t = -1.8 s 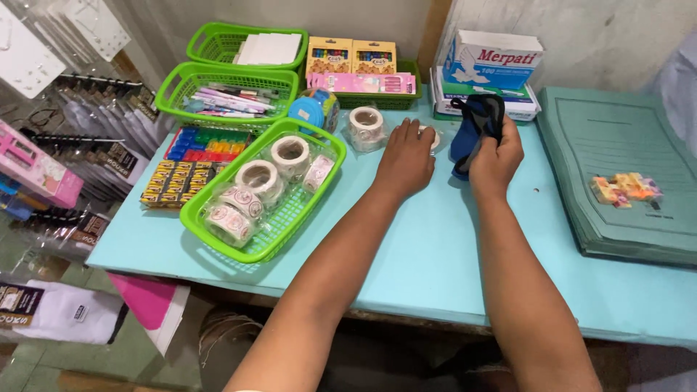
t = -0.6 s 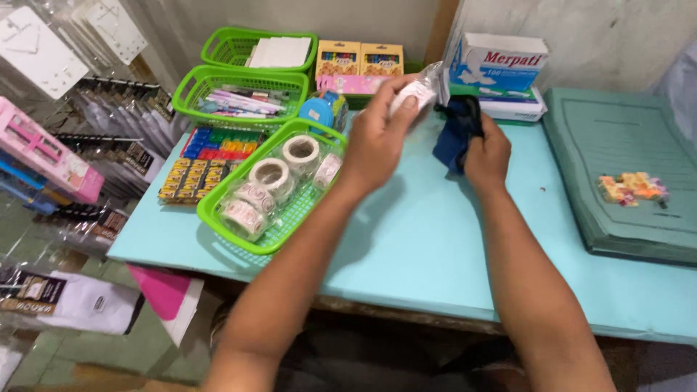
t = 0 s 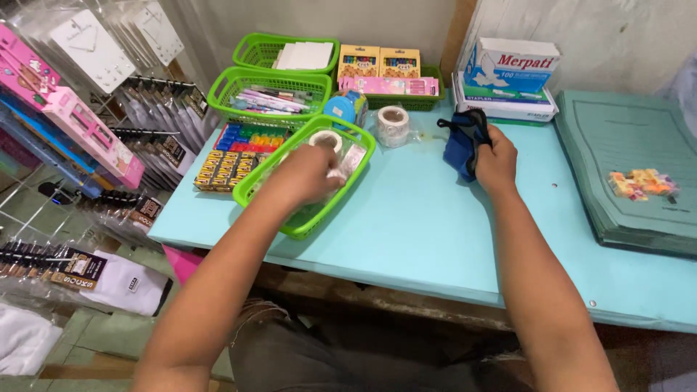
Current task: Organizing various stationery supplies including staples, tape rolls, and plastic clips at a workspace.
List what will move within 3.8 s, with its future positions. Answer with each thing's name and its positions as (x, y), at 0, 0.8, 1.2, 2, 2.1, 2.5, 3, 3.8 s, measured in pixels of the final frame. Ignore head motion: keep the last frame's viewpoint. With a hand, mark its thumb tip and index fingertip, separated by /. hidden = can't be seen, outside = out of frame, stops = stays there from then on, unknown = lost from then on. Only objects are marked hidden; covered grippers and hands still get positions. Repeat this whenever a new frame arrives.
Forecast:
blue cloth with black trim: (464, 144) (460, 141) (469, 135) (427, 131) (427, 135) (428, 124) (421, 150) (455, 147)
wrapped white sticker tape roll: (392, 119) hidden hidden (409, 126) (409, 126) (406, 125) (403, 123) (307, 188)
left hand: (344, 179)/(334, 168) (411, 128)/(407, 115) (421, 132)/(425, 124) (419, 115)/(401, 101) (413, 114)/(404, 105) (415, 118)/(422, 104) (423, 118)/(414, 103) (312, 203)/(326, 177)
right hand: (485, 147)/(478, 126) (482, 145)/(476, 122) (489, 139)/(490, 115) (434, 138)/(434, 113) (429, 132)/(427, 121) (424, 139)/(430, 111) (428, 154)/(419, 137) (473, 144)/(473, 131)

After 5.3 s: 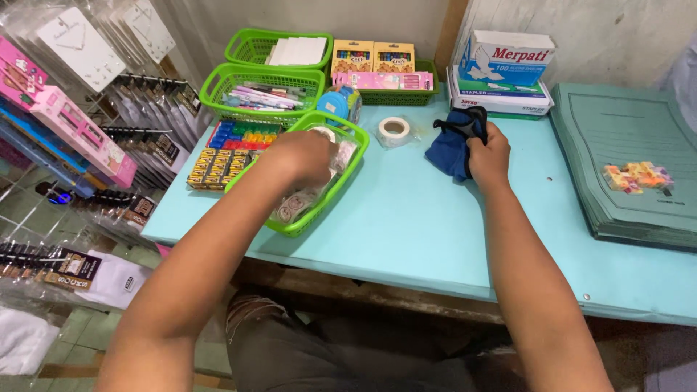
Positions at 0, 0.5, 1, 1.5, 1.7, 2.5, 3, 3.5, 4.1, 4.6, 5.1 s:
blue cloth with black trim: (455, 143) (460, 134) (453, 110) (414, 121) (395, 111) (417, 104) (455, 131) (451, 134) (448, 132) (453, 136) (455, 137)
wrapped white sticker tape roll: (318, 170) (318, 170) (318, 170) (318, 170) (318, 170) (318, 170) (318, 170) (318, 170) (318, 170) (318, 170) (308, 161)
wrapped white sticker tape roll: hidden (291, 192) (291, 192) (291, 192) (291, 192) (291, 192) (291, 192) (291, 192) (291, 192) (291, 192) (271, 187)
wrapped white sticker tape roll: (393, 131) (386, 120) (411, 129) (405, 143) (404, 140) (399, 126) (395, 113) (352, 118) (303, 123) (303, 123) (307, 112)
green plastic basket of tape rolls: (302, 174) (302, 174) (302, 174) (302, 174) (302, 174) (302, 174) (302, 174) (302, 174) (302, 174) (295, 160) (290, 150)
left hand: (317, 173)/(325, 161) (426, 148)/(415, 110) (420, 127)/(413, 112) (394, 121)/(409, 118) (370, 106)/(398, 105) (412, 122)/(405, 105) (379, 130)/(403, 103) (335, 142)/(319, 113) (291, 201)/(257, 131) (305, 218)/(252, 163) (273, 214)/(229, 150)
right hand: (471, 140)/(472, 126) (476, 130)/(481, 117) (457, 119)/(471, 103) (411, 138)/(421, 107) (390, 145)/(395, 107) (410, 127)/(421, 94) (475, 118)/(470, 129) (465, 118)/(465, 122) (463, 116)/(461, 124) (467, 121)/(465, 125) (470, 122)/(467, 127)

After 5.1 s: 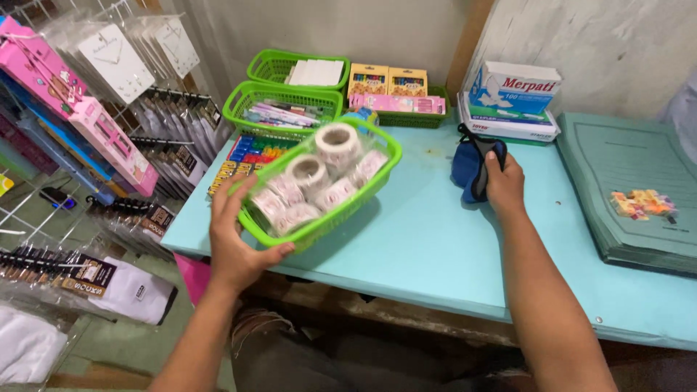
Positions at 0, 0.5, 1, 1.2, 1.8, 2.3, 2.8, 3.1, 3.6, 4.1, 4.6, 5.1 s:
blue cloth with black trim: (474, 167) (473, 169) (470, 167) (472, 166) (479, 150) (366, 193) (536, 178) (496, 197) (476, 210) stops
wrapped white sticker tape roll: (337, 194) (306, 82) (317, 83) (319, 81) stops
wrapped white sticker tape roll: (297, 219) (285, 102) (307, 97) stops
wrapped white sticker tape roll: (337, 144) (285, 45) (294, 55) stops
green plastic basket of tape rolls: (319, 182) (281, 78) (295, 80) stops
bunch of small colorful erasers: (643, 204) (643, 204) (643, 204) (643, 204) (643, 204) (643, 204) (643, 204) (643, 204) (637, 194) (628, 190) (610, 181) hidden
left hand: (296, 246)/(254, 179) (302, 117)/(219, 73) (321, 108)/(247, 77) (322, 110)/(252, 76) (371, 155)/(356, 134) (342, 139)/(336, 134) (378, 168)/(374, 161) (387, 184)/(383, 177) (389, 183)/(378, 184) (388, 183)/(378, 183) (389, 187)/(377, 187) (388, 188)/(376, 189)
right hand: (489, 153)/(485, 157) (487, 154)/(484, 158) (486, 152)/(480, 159) (487, 149)/(482, 159) (487, 148)/(499, 140) (331, 225)/(339, 189) (514, 196)/(524, 172) (466, 221)/(476, 189) (603, 187)/(666, 168) (602, 191)/(649, 185) (594, 202)/(630, 179) (604, 197)/(614, 180)

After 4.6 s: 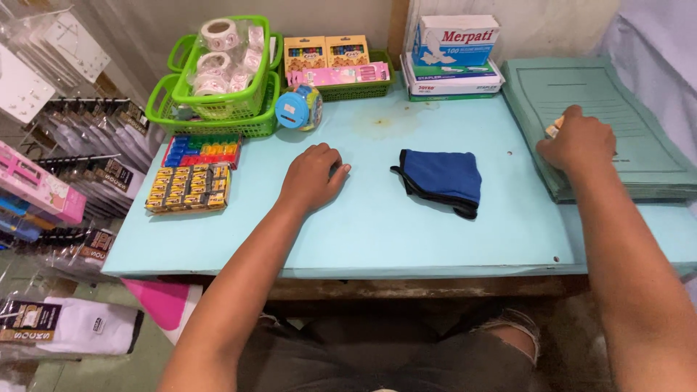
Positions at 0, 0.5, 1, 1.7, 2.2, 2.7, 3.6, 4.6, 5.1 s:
bunch of small colorful erasers: (555, 127) hidden hidden hidden (481, 130) (437, 105) (453, 93) (449, 103) (444, 103)
small orange eraser: hidden (476, 138) (476, 138) (476, 138) (469, 135) (431, 101) hidden hidden hidden
left hand: (349, 168)/(336, 170) (347, 170)/(336, 173) (349, 173)/(337, 173) (348, 176)/(336, 174) (348, 177)/(337, 174) (382, 140)/(373, 130) (416, 78)/(416, 66) (426, 89)/(424, 69) (440, 104)/(442, 77)
right hand: (544, 150)/(573, 122) (552, 144)/(559, 126) (514, 150)/(519, 132) (508, 150)/(507, 131) (477, 140)/(481, 116) (429, 108)/(435, 110) (449, 80)/(449, 85) (451, 84)/(455, 88) (450, 86)/(446, 86)

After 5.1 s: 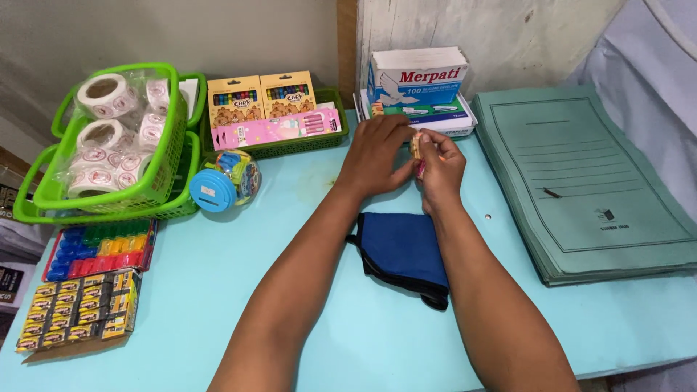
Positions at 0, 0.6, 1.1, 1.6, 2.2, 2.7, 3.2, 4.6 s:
bunch of small colorful erasers: (418, 154) (418, 169) (420, 170) (380, 142) stops
small yellow-orange eraser: hidden hidden hidden hidden hidden (368, 199) (367, 204) (403, 132)
small pink and white eraser: hidden hidden hidden hidden (363, 231) (328, 213) (328, 214) (333, 207)
left hand: (413, 163)/(413, 131) (398, 139)/(404, 115) (411, 155)/(408, 124) (387, 206)/(387, 174) (366, 243)/(350, 234) (330, 220)/(325, 208) (335, 228)/(325, 206) (347, 219)/(328, 197)
right hand: (424, 135)/(420, 133) (420, 136)/(417, 139) (426, 136)/(419, 141) (391, 151)/(374, 152) (371, 184)/(385, 187) (383, 213)/(387, 186) (366, 223)/(373, 197) (404, 145)/(415, 132)

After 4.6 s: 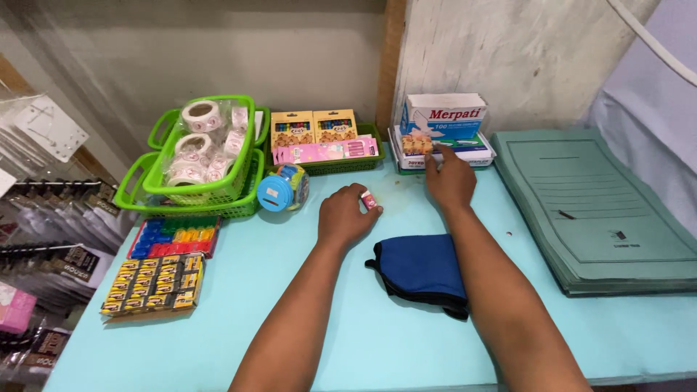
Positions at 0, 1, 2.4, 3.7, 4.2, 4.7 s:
small pink and white eraser: (368, 200) (368, 199) (366, 198) (371, 171) (450, 147) hidden
left hand: (380, 210)/(364, 193) (379, 209)/(364, 193) (377, 208)/(363, 192) (373, 194)/(361, 158) (382, 203)/(374, 182) (379, 201)/(372, 188)
right hand: (428, 156)/(437, 147) (436, 149)/(445, 146) (442, 155)/(441, 143) (379, 177)/(378, 179) (448, 150)/(455, 149) (453, 157)/(458, 149)

